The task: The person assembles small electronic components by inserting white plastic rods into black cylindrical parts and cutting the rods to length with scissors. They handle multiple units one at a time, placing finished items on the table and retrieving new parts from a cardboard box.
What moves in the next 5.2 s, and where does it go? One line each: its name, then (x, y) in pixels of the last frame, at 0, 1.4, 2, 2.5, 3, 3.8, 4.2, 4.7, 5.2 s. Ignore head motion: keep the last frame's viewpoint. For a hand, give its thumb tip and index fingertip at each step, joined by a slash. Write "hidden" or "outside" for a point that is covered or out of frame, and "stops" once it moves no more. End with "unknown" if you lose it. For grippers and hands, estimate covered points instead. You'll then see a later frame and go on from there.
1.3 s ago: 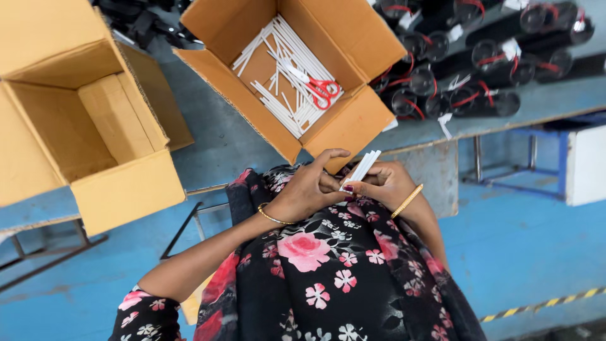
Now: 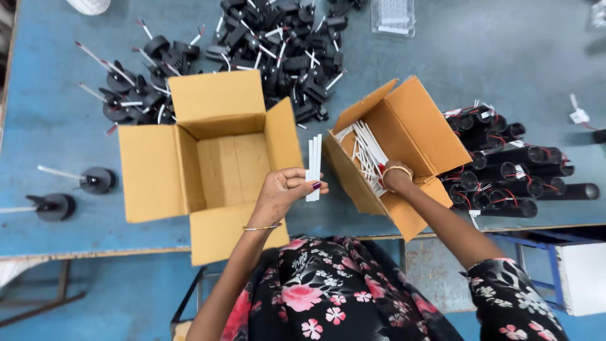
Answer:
bunch of white plastic rods: (313, 168) (246, 179) (245, 185) (278, 180) (283, 157) (278, 144) (284, 156) (275, 151) (240, 156)
red-handled scissors: (382, 171) (422, 151) (412, 144) (394, 172) (381, 180) (366, 183) stops
left hand: (313, 185)/(319, 177) (241, 194)/(245, 194) (241, 199)/(246, 197) (270, 194)/(277, 190) (285, 174)/(291, 167) (289, 160)/(293, 151) (276, 160)/(275, 146) (285, 166)/(291, 154) (246, 170)/(257, 162)
right hand: (382, 179)/(387, 171) (445, 156)/(453, 149) (433, 158)/(444, 135) (406, 183)/(416, 163) (391, 176)/(396, 167) (298, 168)/(294, 166) (306, 171)/(303, 171) (294, 173)/(291, 173) (368, 155)/(361, 154)

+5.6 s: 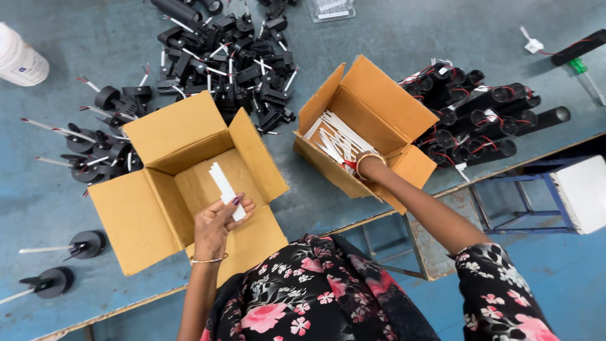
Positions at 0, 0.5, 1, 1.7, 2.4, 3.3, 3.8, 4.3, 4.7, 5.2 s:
bunch of white plastic rods: (227, 191) (232, 194) (240, 190) (218, 196) (227, 213) (226, 206) (219, 211) (214, 217) (200, 222) (210, 180)
red-handled scissors: (347, 164) (351, 154) (391, 169) (289, 262) (243, 234) (248, 225) (248, 230) (251, 231) (251, 227) (317, 211)
left hand: (232, 202)/(241, 196) (235, 206)/(245, 201) (240, 202)/(250, 198) (220, 208)/(230, 203) (215, 230)/(228, 230) (216, 221)/(228, 222) (214, 221)/(225, 222) (213, 222)/(224, 223) (200, 221)/(212, 222) (206, 205)/(192, 191)
right hand: (352, 175)/(361, 164) (363, 160)/(366, 160) (416, 181)/(389, 178) (321, 265)/(315, 253) (274, 250)/(263, 247) (272, 241)/(273, 243) (264, 248)/(269, 252) (266, 251)/(271, 252) (265, 247)/(274, 249) (321, 234)/(325, 235)

